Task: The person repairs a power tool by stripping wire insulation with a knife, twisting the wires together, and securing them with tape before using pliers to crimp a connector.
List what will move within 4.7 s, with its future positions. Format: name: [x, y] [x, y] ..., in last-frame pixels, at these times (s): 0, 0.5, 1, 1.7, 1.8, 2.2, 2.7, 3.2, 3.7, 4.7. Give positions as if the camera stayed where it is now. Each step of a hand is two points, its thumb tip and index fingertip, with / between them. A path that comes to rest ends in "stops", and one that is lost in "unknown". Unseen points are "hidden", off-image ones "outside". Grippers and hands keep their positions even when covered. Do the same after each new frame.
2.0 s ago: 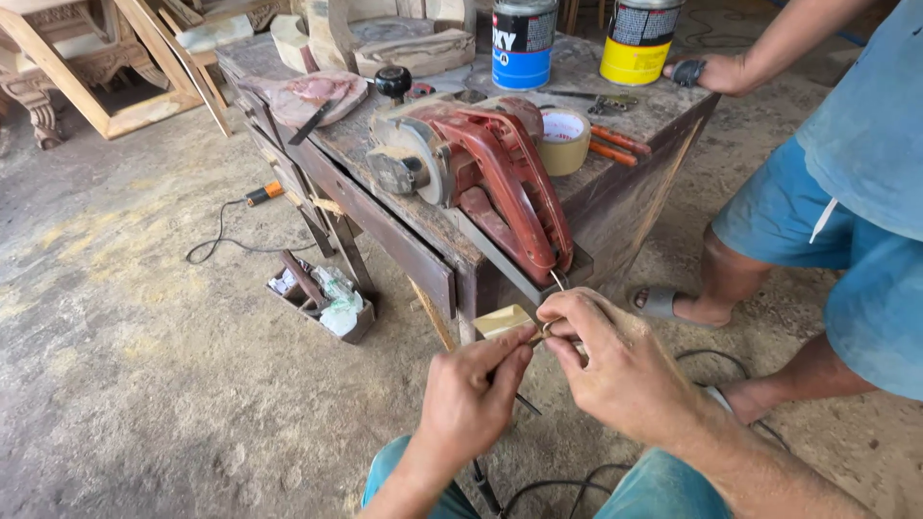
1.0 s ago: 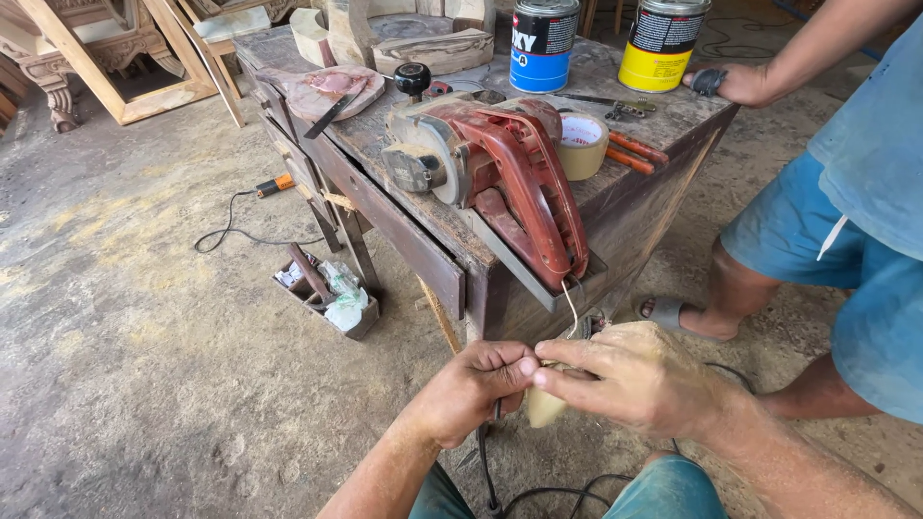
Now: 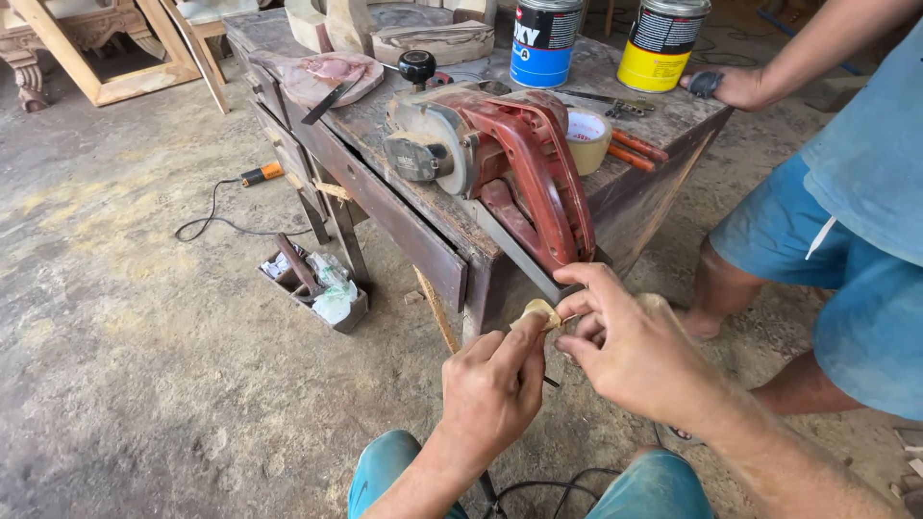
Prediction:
orange-handled pliers: [627, 148] [627, 148] [627, 148] [627, 148] [627, 148] [627, 148] [627, 148] [627, 148] [627, 148] [679, 434]
black power cord: [487, 483] [486, 458] [509, 404] [503, 457] [506, 457] [518, 413] [528, 396] [533, 429] [527, 434] [546, 456]
piece of tan tape: [541, 313] [551, 329] [554, 324] [559, 318] [559, 317] [555, 325] [550, 334] [553, 344] [536, 340] [556, 333]
left hand: [536, 338]/[542, 311] [548, 333]/[551, 317] [551, 319]/[547, 322] [554, 339]/[554, 318] [551, 328]/[549, 314] [557, 333]/[555, 329] [544, 351]/[545, 310] [563, 381]/[547, 325] [537, 380]/[544, 369] [574, 383]/[575, 368]
right hand: [560, 342]/[558, 268] [572, 336]/[565, 314] [573, 347]/[552, 324] [574, 314]/[566, 296] [579, 319]/[569, 302] [591, 338]/[571, 313] [597, 370]/[588, 320] [586, 395]/[582, 398] [640, 141]/[658, 113] [678, 475]/[664, 449]

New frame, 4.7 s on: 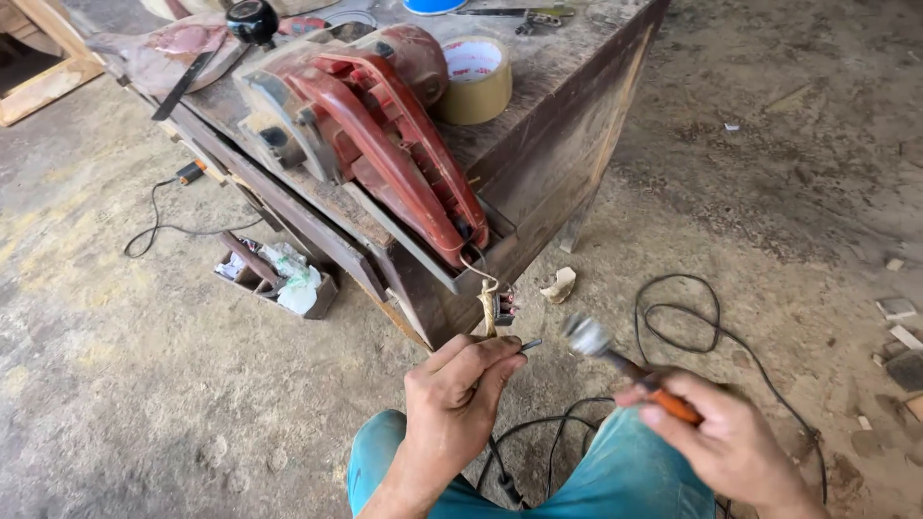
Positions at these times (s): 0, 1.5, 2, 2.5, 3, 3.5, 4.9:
orange-handled pliers: [642, 381] [583, 373] [601, 389] [597, 375] [647, 362] [686, 345] [669, 336]
black power cord: [493, 447] [480, 479] [466, 490] [473, 486] [561, 385] [566, 395] [568, 369]
piece of tan tape: [487, 310] [462, 313] [481, 322] [483, 318] [462, 326] hidden hidden
left hand: [515, 360]/[512, 346] [493, 356]/[496, 348] [505, 378]/[508, 370] [497, 377]/[494, 370] [488, 418]/[509, 390] [501, 425]/[524, 405] [540, 400]/[520, 394]
right hand: [647, 419]/[632, 395] [620, 414]/[619, 376] [649, 417]/[640, 393] [646, 431]/[628, 375] [691, 356]/[773, 364] [750, 311]/[846, 324] [705, 320]/[789, 332]

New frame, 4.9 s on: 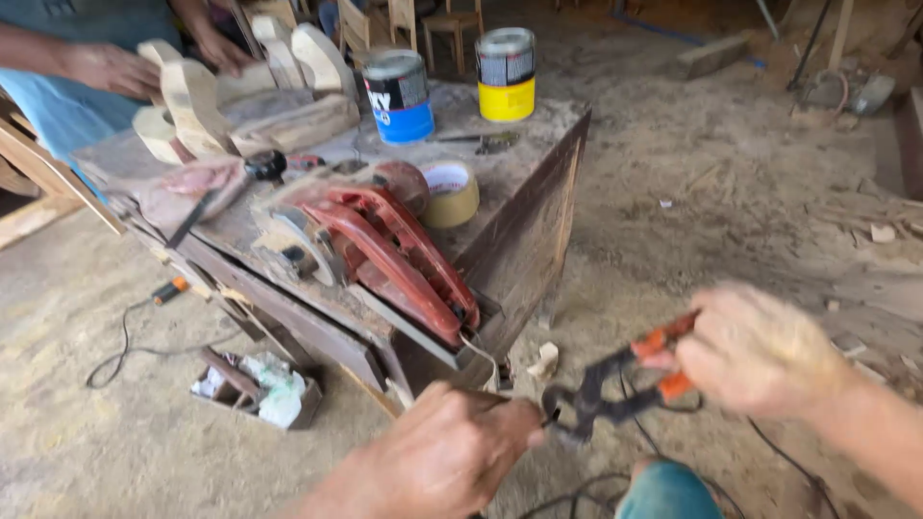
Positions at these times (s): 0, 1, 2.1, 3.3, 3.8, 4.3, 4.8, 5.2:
orange-handled pliers: [629, 381] [515, 141] [483, 168] [483, 168] hidden hidden hidden hidden
red-handled screwdriver: [300, 160] [300, 160] [300, 160] hidden [615, 443] [618, 480] [618, 471] [626, 474]
black power cord: [549, 420] [476, 499] [480, 506] [455, 444] [507, 410] [536, 432] stops
piece of tan tape: hidden [495, 363] [468, 414] hidden [461, 457] [470, 468] stops
small black wired switch: [503, 375] [503, 375] [483, 386] [431, 412] [470, 379] [492, 381] [499, 382] [500, 382]
small red wire connector: hidden hidden [477, 402] [461, 435] [478, 409] [492, 413] stops
left hand: [529, 451]/[511, 449] [502, 411]/[494, 392] [505, 439]/[477, 402] [474, 484]/[487, 461] [495, 475]/[488, 451] [509, 483]/[496, 462] [521, 490]/[502, 455] [520, 489]/[498, 457]
right hand: [656, 364]/[721, 365] [516, 153]/[541, 161] [504, 432]/[504, 388] unknown

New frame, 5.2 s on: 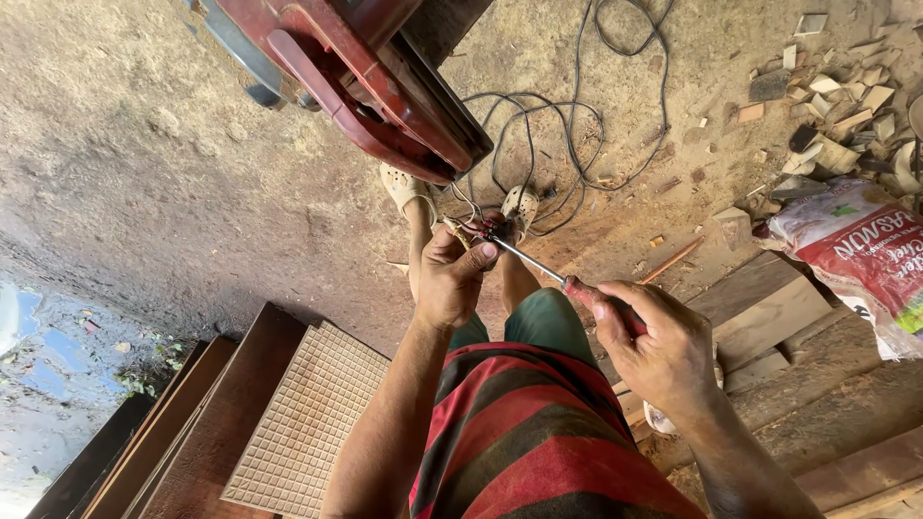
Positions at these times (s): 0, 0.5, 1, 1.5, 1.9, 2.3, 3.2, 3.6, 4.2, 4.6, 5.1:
red-handled screwdriver: [574, 288] [582, 279] [586, 268] [574, 259] [580, 253] [574, 242] [553, 233] [554, 238] [517, 237] [503, 232] [459, 237]
black power cord: [519, 206] [513, 208] [512, 203] [510, 199] [508, 201] [506, 195] [495, 193] [498, 197] [492, 190] stops
piece of tan tape: [456, 232] [459, 234] [459, 231] [456, 232] [463, 228] [460, 225] [457, 215] [459, 217] [446, 208] [433, 202] [435, 205]
small black wired switch: [495, 229] [498, 231] [493, 237] [490, 235] [496, 228] [493, 223] [491, 218] [491, 218] [483, 218] [476, 209] [475, 208]
small red wire connector: [483, 226] [482, 229] [478, 230] [474, 230] [483, 223] [479, 219] [478, 208] [482, 211] hidden hidden hidden
left hand: [492, 251]/[478, 228] [493, 251]/[485, 230] [490, 250]/[485, 242] [488, 246]/[485, 232] [497, 244]/[492, 237] [491, 238]/[489, 226] [490, 228]/[484, 208] [490, 229]/[485, 206] [472, 214]/[474, 207] [457, 205]/[461, 201] [461, 201]/[465, 201]
right hand: [598, 305]/[605, 288] [606, 297]/[618, 278] [603, 289]/[604, 261] [616, 257]/[621, 240] [634, 251]/[644, 220] [625, 247]/[629, 209] [604, 267]/[615, 226] [607, 257]/[602, 238] [559, 262]/[555, 244] [554, 269]/[554, 233] [529, 270]/[540, 230]

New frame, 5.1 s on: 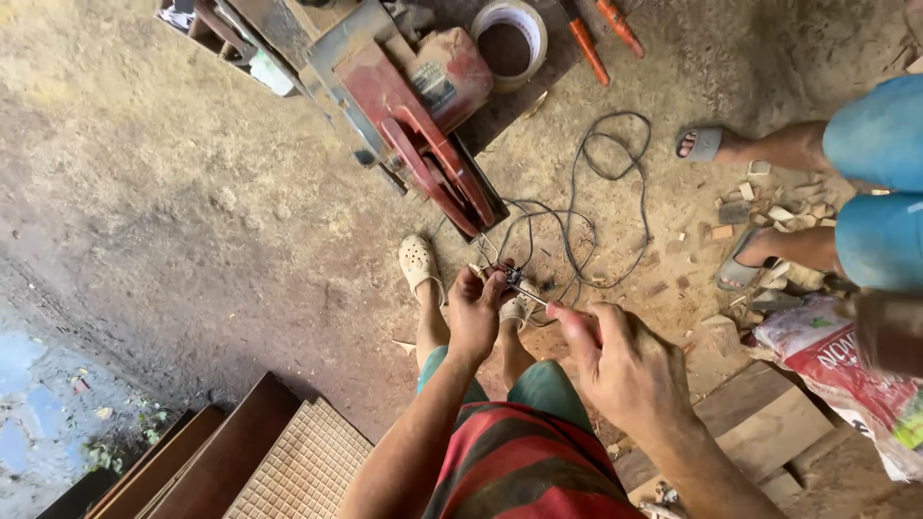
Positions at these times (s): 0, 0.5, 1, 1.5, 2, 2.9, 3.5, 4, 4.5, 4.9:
red-handled screwdriver: [555, 310] [537, 310] [549, 282] hidden hidden hidden hidden [598, 269] [544, 334] [555, 350]
black power cord: [524, 259] [523, 258] [530, 256] [488, 262] [486, 266] [498, 266] [451, 263] [444, 267] [468, 273] [477, 282]
piece of tan tape: [476, 271] [481, 269] [480, 263] [469, 272] [468, 279] [470, 276] [471, 278] [464, 279] [456, 284] [464, 282]
small black wired switch: [511, 277] [517, 278] [520, 275] [535, 261] [519, 249] [537, 283] hidden hidden [490, 232] [490, 232]
small red wire connector: hidden hidden [508, 272] [500, 280] [501, 280] [504, 281] hidden hidden [511, 286] [519, 299]
left hand: [499, 270]/[502, 269] [499, 270]/[502, 274] [497, 265]/[504, 264] [486, 268]/[493, 269] [485, 279]/[489, 284] [492, 281]/[495, 285] [491, 291]/[489, 292] [482, 292]/[486, 286] [472, 323]/[473, 281] [472, 311]/[457, 283]
right hand: [569, 335]/[580, 302] [567, 341]/[552, 320] [551, 291]/[551, 268] [525, 273]/[534, 245] [512, 263]/[518, 234] [516, 275]/[517, 270] unknown

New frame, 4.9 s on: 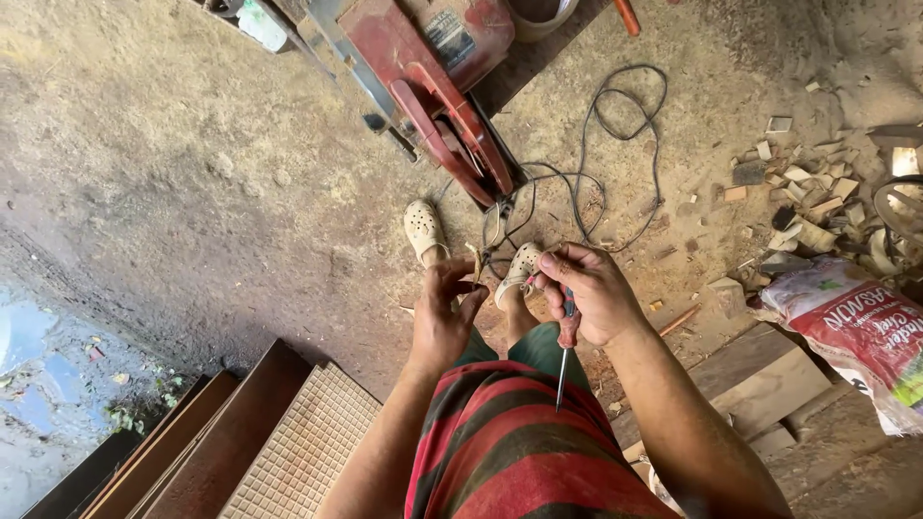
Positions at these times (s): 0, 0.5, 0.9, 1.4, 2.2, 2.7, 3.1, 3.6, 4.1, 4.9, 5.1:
red-handled screwdriver: [568, 332] [565, 345] [568, 345] [572, 345] [559, 331] [552, 338] [563, 344] [566, 336] [585, 298] [582, 304] [580, 340]
black power cord: [487, 262] [483, 289] [488, 299] [498, 298] [497, 285] [507, 298] stops
small red wire connector: [532, 280] hidden hidden hidden [505, 286] [532, 298] [523, 302] [530, 296] [525, 290] [526, 295] [534, 290]
left hand: [483, 292]/[467, 264] [499, 302]/[493, 292] [495, 305]/[491, 294] [500, 301]/[499, 293] [502, 296]/[501, 291] [529, 320]/[526, 299] [513, 307]/[517, 304] [521, 306]/[522, 299] [516, 298]/[516, 294] stops
right hand: [547, 255]/[540, 262] [511, 290]/[518, 306] [508, 309]/[513, 294] [531, 295]/[532, 297] [540, 287]/[525, 294] [546, 281]/[533, 281] [549, 297]/[546, 297] [542, 295]/[544, 303] [546, 293]/[549, 296] [547, 299]/[544, 302] [554, 293]/[550, 302]

